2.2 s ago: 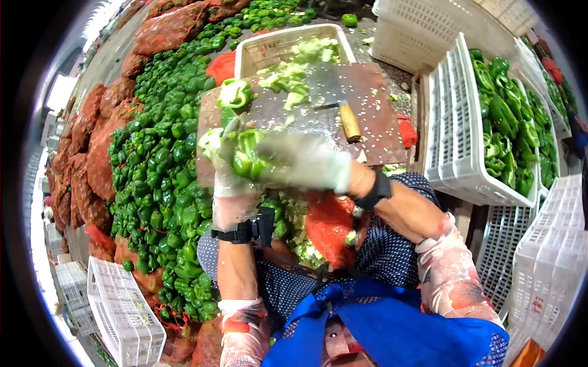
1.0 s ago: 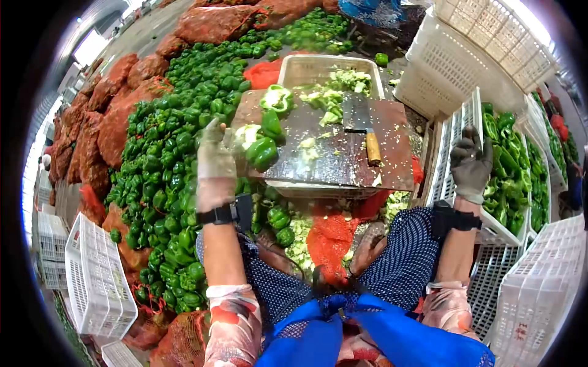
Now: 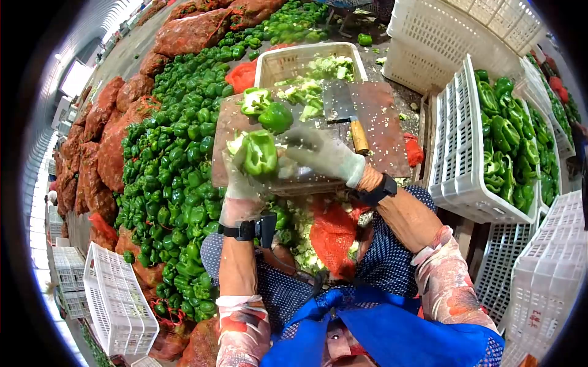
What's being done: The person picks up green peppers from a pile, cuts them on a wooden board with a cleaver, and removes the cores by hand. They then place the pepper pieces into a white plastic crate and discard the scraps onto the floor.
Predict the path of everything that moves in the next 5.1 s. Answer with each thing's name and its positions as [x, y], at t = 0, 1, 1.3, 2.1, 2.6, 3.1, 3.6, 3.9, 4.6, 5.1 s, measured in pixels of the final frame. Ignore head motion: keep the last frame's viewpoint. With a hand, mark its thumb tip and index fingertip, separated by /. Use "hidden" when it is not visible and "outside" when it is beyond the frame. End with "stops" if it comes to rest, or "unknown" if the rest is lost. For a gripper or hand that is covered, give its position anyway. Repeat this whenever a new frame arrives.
cut green pepper half: [259, 153] [276, 164] [307, 148] hidden hidden hidden hidden hidden hidden hidden
cut green pepper with white core: [236, 144] [236, 144] [236, 144] [255, 151] [274, 143] [290, 148] [275, 159] [264, 175] [315, 143] hidden
left hand: [236, 146]/[262, 136] [250, 148]/[272, 144] [279, 135]/[293, 130] [256, 146]/[246, 139] [276, 154]/[262, 143] [279, 146]/[291, 127] [270, 157]/[274, 142] [238, 168]/[267, 152] [319, 158]/[314, 107] [470, 118]/[482, 74]
right hand: [287, 153]/[285, 138] [306, 155]/[304, 141] [300, 161]/[306, 133] [351, 132]/[339, 127] [297, 158]/[287, 145] [310, 171]/[299, 151] [310, 178]/[307, 159] [313, 164]/[306, 141] [337, 132]/[313, 116] [424, 108]/[402, 99]

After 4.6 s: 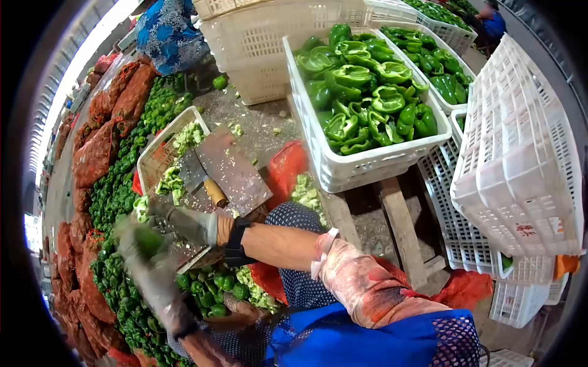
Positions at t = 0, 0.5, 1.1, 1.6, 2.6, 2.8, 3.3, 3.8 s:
large cut green pepper: [157, 214] [157, 214] [167, 213] [156, 242] [157, 260] [144, 257] [171, 260] [162, 255]
left hand: [150, 250]/[122, 228] [189, 154]/[168, 112] [176, 209]/[164, 202] [130, 252]/[147, 225] [138, 264]/[149, 241] [130, 269]/[138, 242] [160, 253]/[163, 243] [174, 264]/[146, 239]
right hand: [155, 223]/[149, 215] [200, 154]/[187, 159] [165, 186]/[168, 188] [160, 234]/[156, 215] [167, 270]/[156, 251] [154, 254]/[150, 232] [182, 258]/[162, 248] [152, 259]/[160, 262]

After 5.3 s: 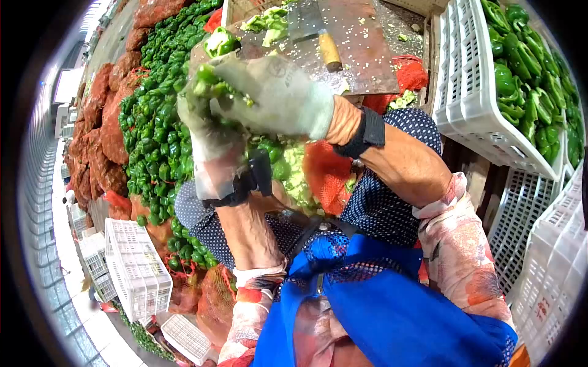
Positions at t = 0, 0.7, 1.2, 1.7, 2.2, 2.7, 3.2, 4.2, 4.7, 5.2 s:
large cut green pepper: [213, 87] [210, 73] [212, 97] [216, 93] [226, 90] [213, 106] [221, 85] [511, 96] stops
cut green pepper with pale core: [221, 43] [221, 43] [221, 43] [221, 43] [221, 43] [221, 43] [221, 43] [219, 40] [243, 51] [201, 40]
left hand: [184, 91]/[210, 68] [215, 74]/[207, 56] [190, 118]/[206, 85] [209, 104]/[222, 87] [198, 97]/[225, 76] [175, 113]/[206, 82] [189, 104]/[201, 71] [211, 25]/[206, 18] [239, 44]/[237, 38] [161, 67]/[180, 45]
right hand: [218, 106]/[210, 71] [215, 90]/[229, 60] [225, 71]/[228, 86] [225, 109]/[224, 88] [226, 110]/[223, 92] [249, 82]/[241, 60] [264, 35]/[268, 29] outside [261, 34]/[268, 33] [226, 48]/[241, 31]

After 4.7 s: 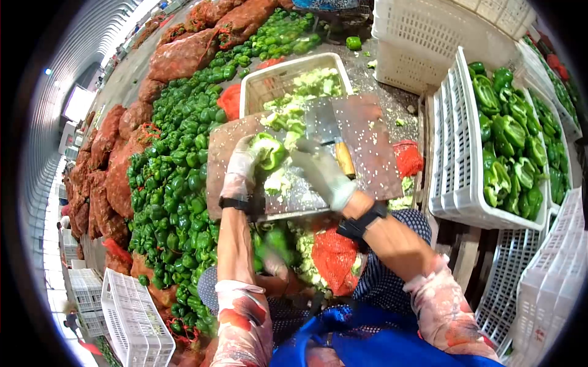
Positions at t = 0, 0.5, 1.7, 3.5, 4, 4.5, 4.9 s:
cut green pepper with pale core: [266, 151] [245, 162] [263, 229] [296, 228] [533, 126] hidden hidden
left hand: [263, 145]/[260, 135] [208, 181]/[219, 153] [244, 236]/[252, 193] [222, 236]/[240, 193] [254, 186]/[253, 175] [304, 161]/[287, 131] [281, 136]/[277, 108]
right hand: [294, 155]/[296, 147] [267, 169]/[273, 143] [277, 236]/[258, 211] [306, 220]/[290, 222] [477, 119]/[462, 104] [372, 151]/[362, 138] [335, 162]/[329, 142]

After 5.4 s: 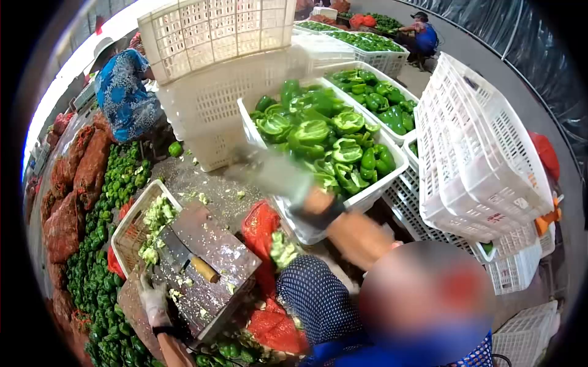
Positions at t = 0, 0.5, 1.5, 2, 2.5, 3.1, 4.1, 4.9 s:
left hand: [163, 284]/[144, 272] [166, 293]/[146, 283] [163, 296]/[144, 282] [162, 292]/[151, 284] [164, 291]/[145, 281] [165, 291]/[147, 279] [166, 290]/[157, 287] unknown
right hand: [229, 173]/[237, 153] [315, 122]/[320, 97] [324, 120]/[321, 112] [297, 165]/[281, 148] [360, 128]/[359, 116] [377, 130]/[385, 126] [327, 156]/[315, 139] [209, 307]/[194, 296]

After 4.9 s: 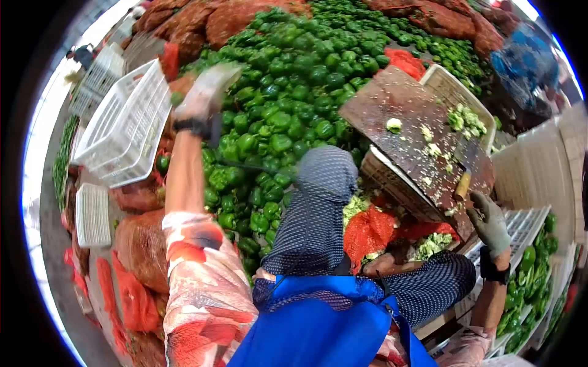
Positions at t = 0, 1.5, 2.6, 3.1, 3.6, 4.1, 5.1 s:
cleaver with wooden handle: [468, 163] [468, 159] [450, 158] [454, 163] [439, 158] [445, 151] [430, 151]
whole green pepper: hidden [248, 171] [424, 146] [426, 142] [428, 142] [414, 141] hidden
left hand: [227, 80]/[235, 69] [249, 167]/[251, 163] [430, 141]/[426, 129] [430, 137]/[431, 125] [435, 151]/[437, 139] [414, 155]/[413, 141] [228, 193]/[215, 179]
right hand: [471, 210]/[474, 193] [463, 185]/[463, 184] [456, 188]/[463, 177] [455, 208]/[471, 190] [438, 203]/[450, 188] [450, 185]/[463, 168] [434, 183]/[442, 167]

